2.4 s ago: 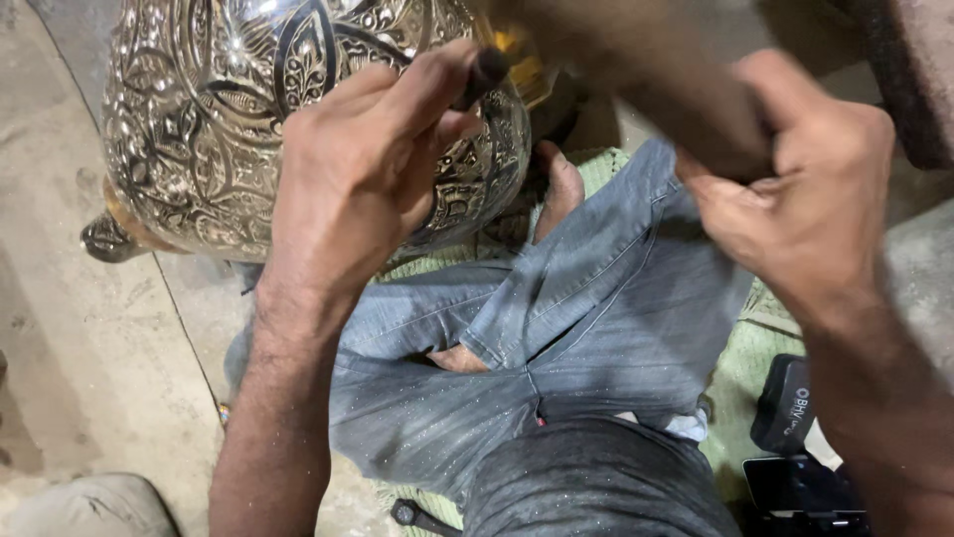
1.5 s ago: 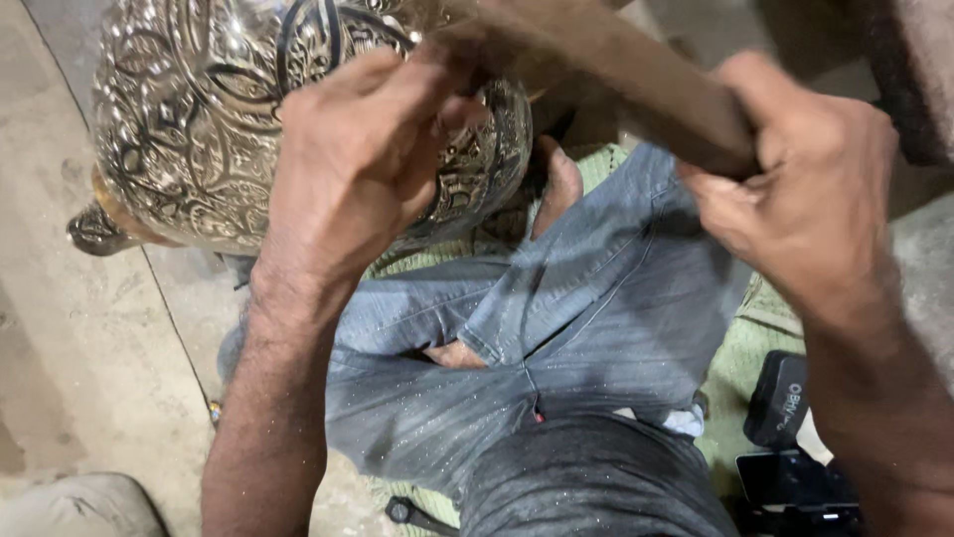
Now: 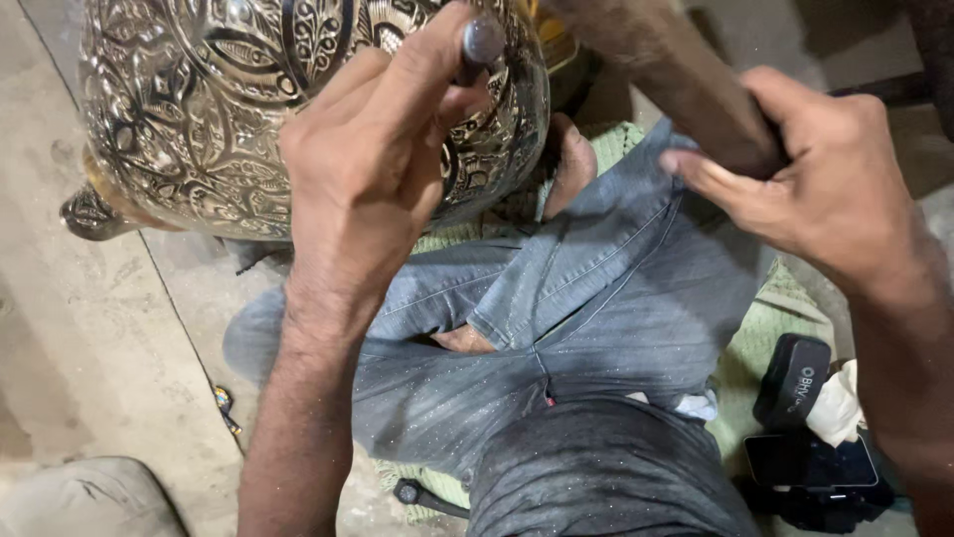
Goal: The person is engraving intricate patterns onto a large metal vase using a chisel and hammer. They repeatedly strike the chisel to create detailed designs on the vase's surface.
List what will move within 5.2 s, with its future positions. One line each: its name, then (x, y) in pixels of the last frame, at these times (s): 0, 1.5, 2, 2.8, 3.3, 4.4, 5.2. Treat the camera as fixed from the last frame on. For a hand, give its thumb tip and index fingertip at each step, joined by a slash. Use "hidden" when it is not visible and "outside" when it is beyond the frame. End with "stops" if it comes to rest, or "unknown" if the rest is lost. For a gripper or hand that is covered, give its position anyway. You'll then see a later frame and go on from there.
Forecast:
dark metal chisel: (473, 60) (475, 78) (504, 80) (507, 86) (269, 366) (580, 64) (592, 65)
wooden mallet stick: (671, 72) (807, 98) (847, 102) (679, 65) outside outside outside
left hand: (456, 96)/(467, 29) (461, 93)/(476, 55) (461, 112)/(503, 56) (473, 90)/(509, 52) (287, 361)/(274, 349) (577, 63)/(633, 14) (555, 62)/(606, 13)
right hand: (697, 177)/(728, 122) (736, 136)/(744, 108) (806, 135)/(809, 100) (852, 146)/(870, 90) (790, 149)/(831, 134) (776, 160)/(783, 107) (754, 129)/(777, 105)

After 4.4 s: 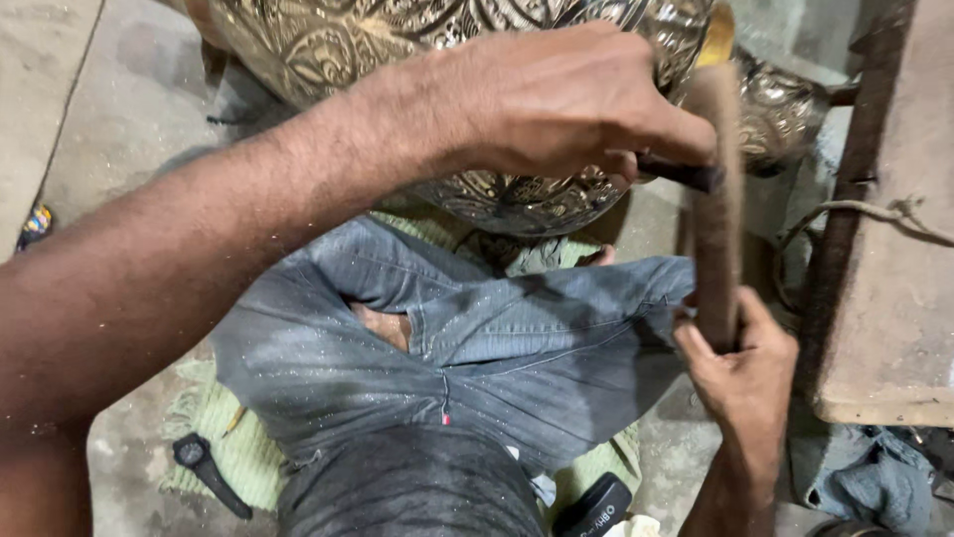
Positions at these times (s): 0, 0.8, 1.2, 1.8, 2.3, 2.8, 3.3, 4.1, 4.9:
dark metal chisel: (668, 170) (667, 177) (663, 176) (651, 172) (640, 168) (634, 174) (626, 181) (603, 203) (571, 210)
wooden mallet stick: (715, 209) (794, 204) (778, 230) (834, 309) (821, 331) (728, 239) (716, 246) (811, 391) (779, 363)
left hand: (667, 168)/(717, 166) (647, 158)/(698, 155) (658, 156)/(710, 142) (651, 193)/(691, 150) (622, 181)/(649, 149) (613, 180)/(663, 177) (597, 175)/(640, 173) (580, 203)/(577, 199) (552, 201)/(548, 197)
right hand: (681, 323)/(702, 293) (701, 289)/(723, 282) (715, 300)/(733, 304) (698, 295)/(722, 300) (672, 289)/(701, 300) (642, 301)/(662, 315) (635, 300)/(657, 309) (623, 310)/(646, 329) (591, 323)/(619, 338)

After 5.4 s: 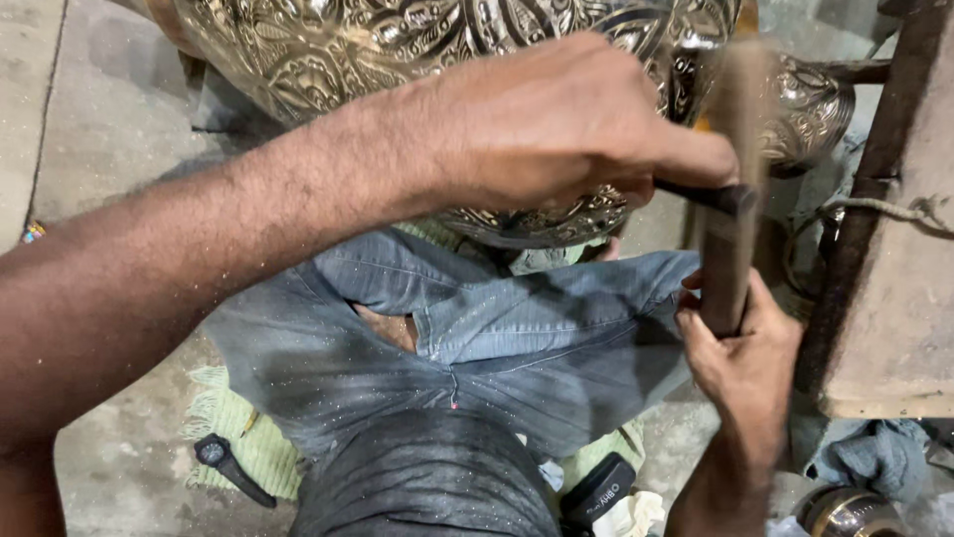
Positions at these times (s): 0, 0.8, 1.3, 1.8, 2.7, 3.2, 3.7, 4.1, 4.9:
dark metal chisel: (693, 191) (686, 199) (667, 214) (654, 241) (560, 281) (535, 298) hidden hidden (278, 13)
wooden mallet stick: (732, 186) (870, 334) (766, 231) (750, 243) (714, 343) (646, 357) (527, 318) (104, 371) (422, 312)
left hand: (685, 172)/(764, 177) (660, 194)/(700, 170) (662, 200)/(694, 206) (643, 244)/(677, 239) (561, 286)/(574, 281) (514, 297)/(529, 295) (243, 203)/(257, 185) (173, 143)/(167, 117) (316, 41)/(310, 4)
right hand: (690, 301)/(707, 277) (732, 298)/(780, 296) (710, 306)/(745, 308) (698, 303)/(713, 315) (648, 331)/(654, 343) (616, 357)/(628, 361) (481, 372)/(488, 362) (300, 506)/(275, 461) (389, 383)/(394, 366)

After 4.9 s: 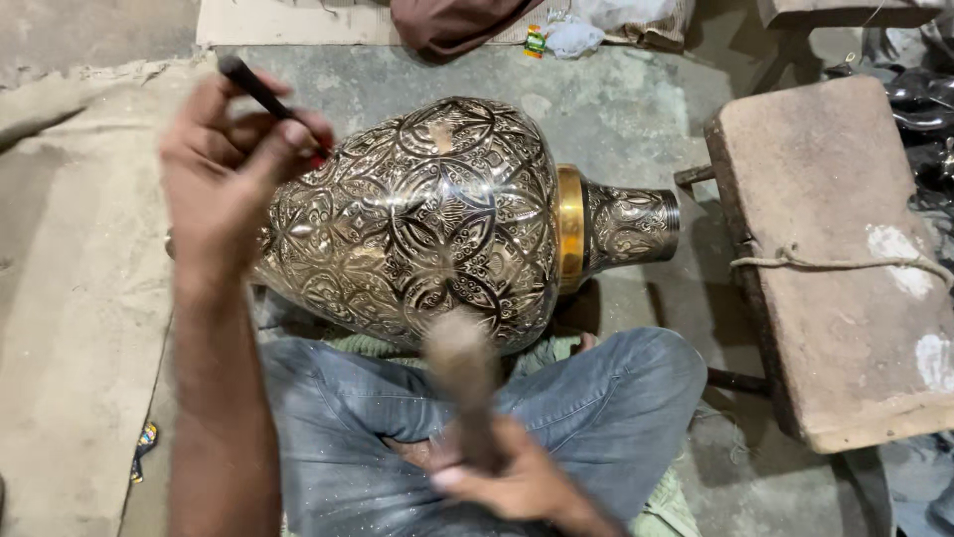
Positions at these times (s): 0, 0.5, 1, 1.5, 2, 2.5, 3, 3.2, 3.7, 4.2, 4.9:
dark metal chisel: (271, 103) (480, 185) (488, 199) (482, 208) (487, 214) (494, 205) (497, 213) (497, 212) (506, 202) (503, 220) (520, 213)
wooden mallet stick: (467, 388) (656, 289) (610, 196) (566, 138) (551, 178) (558, 162) (570, 190) (572, 195) (647, 113) (578, 206) (684, 135)
left hand: (306, 119)/(297, 92) (486, 202)/(481, 165) (487, 221)/(483, 175) (475, 226)/(478, 189) (478, 228)/(487, 214) (480, 225)/(492, 196) (478, 230)/(495, 192) (477, 236)/(501, 188) (475, 238)/(508, 188) (489, 238)/(515, 194) (489, 242)/(519, 206)
right hand: (444, 482)/(448, 459) (646, 370)/(652, 350) (722, 248)/(719, 226) (682, 200)/(679, 170) (687, 206)/(663, 155) (696, 214)/(675, 169) (694, 215)/(671, 157) (699, 226)/(678, 164) (696, 239)/(678, 199) (676, 240)/(676, 213) (672, 246)/(669, 218)

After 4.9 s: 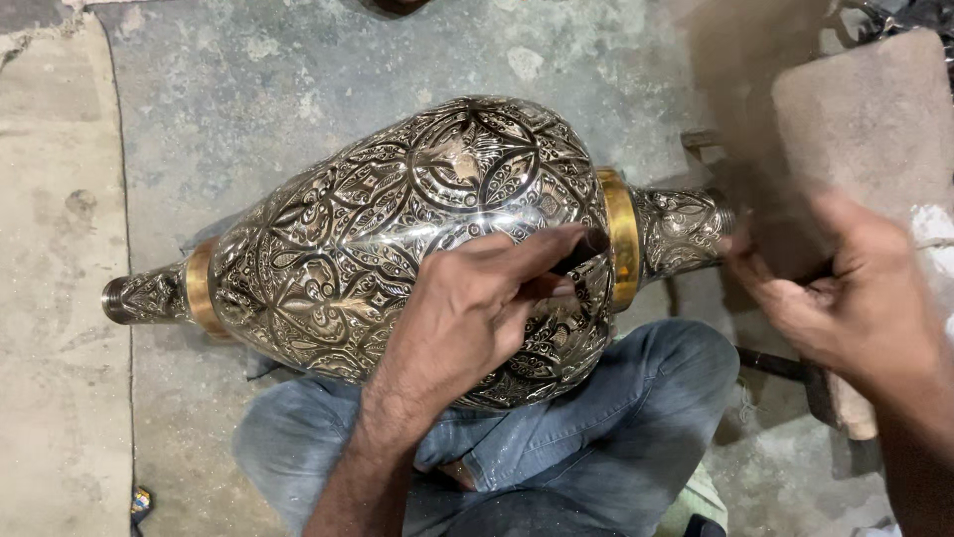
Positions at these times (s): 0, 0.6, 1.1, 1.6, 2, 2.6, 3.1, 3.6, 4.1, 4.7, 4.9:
dark metal chisel: (575, 254) (575, 257) (531, 266) (523, 258) (525, 266) (529, 257) (537, 267) (540, 266) (531, 253) (429, 201) (549, 215)
wooden mallet stick: (768, 134) (687, 207) (645, 232) (596, 172) (555, 203) (718, 129) (617, 221) (669, 228) (700, 161) (756, 312) (668, 308)
left hand: (535, 288)/(576, 249) (544, 280)/(571, 244) (521, 294)/(518, 233) (506, 283)/(520, 253) (501, 278)/(533, 266) (505, 285)/(527, 241) (507, 295)/(541, 250) (510, 287)/(537, 244) (520, 276)/(524, 234) (451, 232)/(429, 173) (550, 249)/(549, 188)
right hand: (747, 268)/(747, 238) (756, 290)/(753, 247) (745, 309)/(738, 253) (767, 255)/(746, 203) (768, 256)/(737, 198) (754, 268)/(740, 218) (781, 268)/(757, 213) (797, 272)/(785, 224) (807, 261)/(802, 212) (675, 343)/(689, 336) (648, 368)/(661, 355)

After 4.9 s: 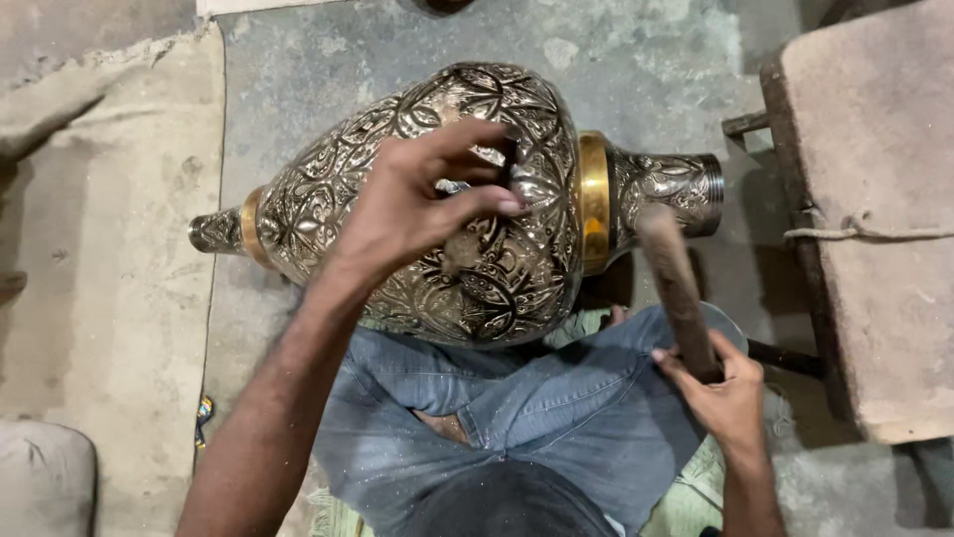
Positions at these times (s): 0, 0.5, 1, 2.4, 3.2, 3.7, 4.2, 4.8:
dark metal chisel: (507, 161) (545, 200) (552, 202) (563, 208) (574, 212) (582, 214) (583, 219) (588, 224)
wooden mallet stick: (680, 294) (649, 265) (674, 173) (719, 167) (807, 146) (666, 206) (833, 170) (873, 243)
left hand: (507, 193)/(508, 136) (521, 215)/(557, 183) (537, 219)/(556, 188) (545, 223)/(569, 193) (553, 223)/(577, 207) (555, 217)/(597, 192) (562, 230)/(589, 211) (562, 226)/(605, 207)
right hand: (652, 353)/(669, 342) (695, 348)/(702, 312) (705, 294)/(712, 270) (714, 279)/(709, 246) (716, 280)/(724, 258) (705, 273)/(720, 266) (704, 275)/(714, 262) (711, 285)/(720, 279)

